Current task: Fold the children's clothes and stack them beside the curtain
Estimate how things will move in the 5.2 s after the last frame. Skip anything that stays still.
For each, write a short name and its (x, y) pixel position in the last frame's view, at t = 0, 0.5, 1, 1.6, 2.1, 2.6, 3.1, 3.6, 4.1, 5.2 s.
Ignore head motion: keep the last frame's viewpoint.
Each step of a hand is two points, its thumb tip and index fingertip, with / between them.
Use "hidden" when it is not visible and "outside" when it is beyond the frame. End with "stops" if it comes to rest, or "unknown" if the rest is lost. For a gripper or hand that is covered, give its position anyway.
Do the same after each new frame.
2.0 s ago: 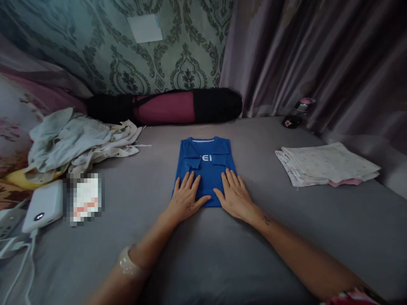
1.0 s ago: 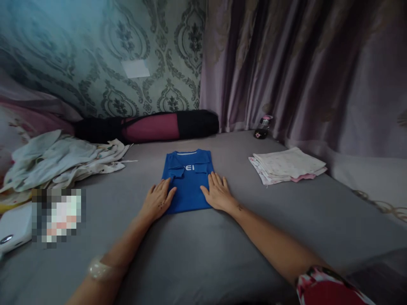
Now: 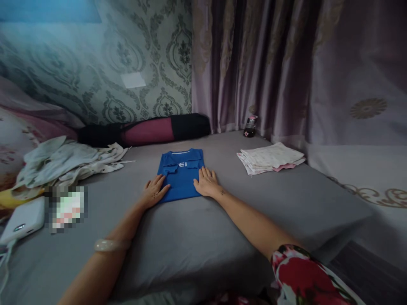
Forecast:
left hand: (168, 186)/(166, 178) (169, 186)/(167, 177) (169, 186)/(166, 177) (174, 188)/(171, 179) (175, 186)/(176, 176) (182, 190)/(183, 180) (178, 188)/(172, 178) (174, 187)/(171, 177) (177, 197)/(178, 199) (149, 197)/(163, 191)
right hand: (195, 180)/(201, 170) (195, 180)/(201, 170) (195, 180)/(200, 170) (195, 180)/(201, 169) (190, 179)/(190, 167) (184, 190)/(180, 178) (191, 183)/(197, 171) (196, 181)/(196, 171) (187, 197)/(186, 194) (217, 187)/(198, 183)

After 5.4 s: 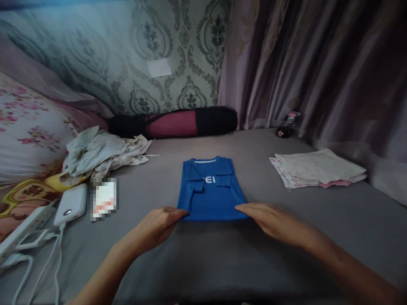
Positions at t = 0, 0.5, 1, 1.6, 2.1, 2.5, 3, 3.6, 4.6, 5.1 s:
blue children's shirt: (210, 188) (210, 178) (207, 171) stops
left hand: (177, 219)/(190, 213) (183, 173)/(183, 179) (185, 161)/(185, 162) (187, 162)/(185, 164) (187, 161)/(185, 163) (184, 162)/(181, 164) (186, 177)/(184, 171) (206, 176)/(204, 167) (207, 168)/(205, 160) (206, 166)/(197, 159)
right hand: (258, 217)/(235, 209) (234, 170)/(233, 174) (228, 157)/(228, 158) (227, 157)/(230, 160) (228, 157)/(230, 160) (232, 160)/(232, 161) (232, 171)/(232, 169) (209, 175)/(207, 165) (209, 169)/(207, 161) (213, 165)/(219, 157)

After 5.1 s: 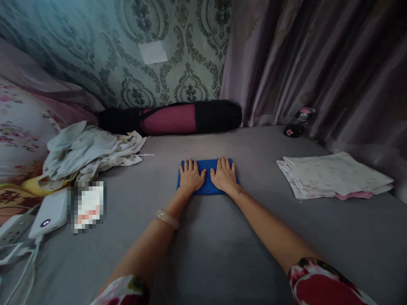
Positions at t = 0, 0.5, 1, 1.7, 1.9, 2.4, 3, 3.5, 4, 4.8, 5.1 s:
left hand: (205, 170)/(195, 161) (202, 171)/(194, 162) (197, 171)/(191, 162) (183, 175)/(179, 166) (178, 173)/(176, 165) (174, 172)/(173, 165) (169, 172)/(170, 166) (166, 170)/(169, 166) (167, 170)/(170, 166) (189, 182)/(190, 171) (189, 182)/(190, 171)
right hand: (213, 169)/(220, 159) (214, 169)/(219, 160) (217, 170)/(222, 160) (215, 169)/(218, 160) (199, 170)/(202, 160) (194, 171)/(199, 163) (184, 174)/(188, 162) (177, 172)/(181, 162) (175, 176)/(180, 165) (195, 173)/(197, 163) (194, 173)/(196, 163)

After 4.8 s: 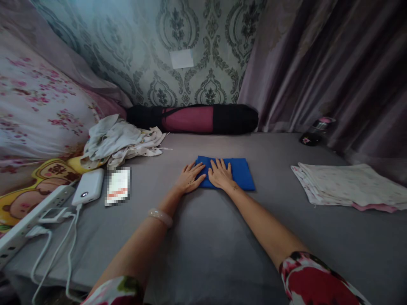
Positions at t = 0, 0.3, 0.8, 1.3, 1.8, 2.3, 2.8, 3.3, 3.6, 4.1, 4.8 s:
blue children's shirt: (223, 173) (223, 173) (223, 173) (223, 173) (224, 173) (224, 173) (229, 168) (228, 161) (225, 173) (224, 176) (222, 176)
left hand: (205, 176)/(206, 166) (205, 176)/(206, 167) (205, 176)/(206, 167) (208, 168)/(208, 163) (207, 162)/(206, 159) (207, 162)/(205, 158) (207, 154)/(205, 152) (203, 154)/(207, 150) (198, 180)/(207, 177) (209, 177)/(210, 178) (226, 187)/(220, 170)
right hand: (210, 169)/(212, 160) (210, 168)/(211, 160) (228, 168)/(233, 161) (234, 167)/(238, 160) (235, 163)/(235, 158) (238, 165)/(237, 164) (247, 158)/(245, 157) (250, 158)/(244, 155) (252, 183)/(242, 181) (246, 182)/(236, 185) (227, 179)/(225, 170)

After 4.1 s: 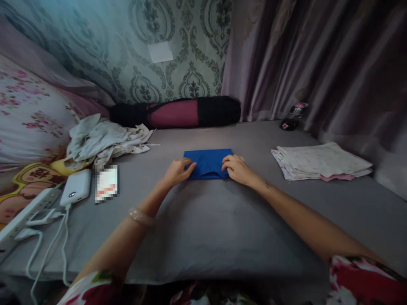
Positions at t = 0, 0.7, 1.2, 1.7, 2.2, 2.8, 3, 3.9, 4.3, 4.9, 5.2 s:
left hand: (195, 166)/(196, 168) (212, 175)/(207, 160) (207, 159)/(207, 152) (207, 160)/(208, 153) (206, 160)/(201, 152) (196, 161)/(191, 155) (196, 162)/(192, 155) (179, 153)/(182, 151) (174, 153)/(179, 150) stops
right hand: (229, 167)/(221, 172) (213, 167)/(212, 159) (210, 160)/(208, 152) (210, 160)/(208, 153) (216, 159)/(216, 151) (223, 158)/(225, 151) (222, 158)/(225, 151) (206, 160)/(209, 151) (198, 162)/(201, 153) (181, 161)/(184, 154) (182, 164)/(185, 156)

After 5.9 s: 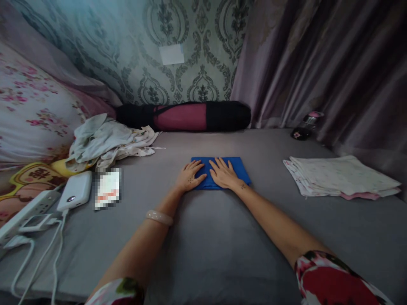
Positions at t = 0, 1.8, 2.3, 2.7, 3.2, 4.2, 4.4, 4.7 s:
blue children's shirt: (218, 173) (245, 169) (353, 162) (354, 168) (358, 171) stops
left hand: (206, 175)/(205, 165) (214, 155)/(214, 154) (309, 154)/(302, 150) (313, 165)/(307, 163) (319, 179)/(315, 172) (207, 167)/(203, 162) stops
right hand: (211, 170)/(210, 161) (259, 165)/(263, 169) (368, 154)/(364, 159) (377, 162)/(372, 163) (343, 161)/(341, 159) (357, 163)/(359, 164) (365, 171)/(370, 171) (324, 160)/(330, 156)

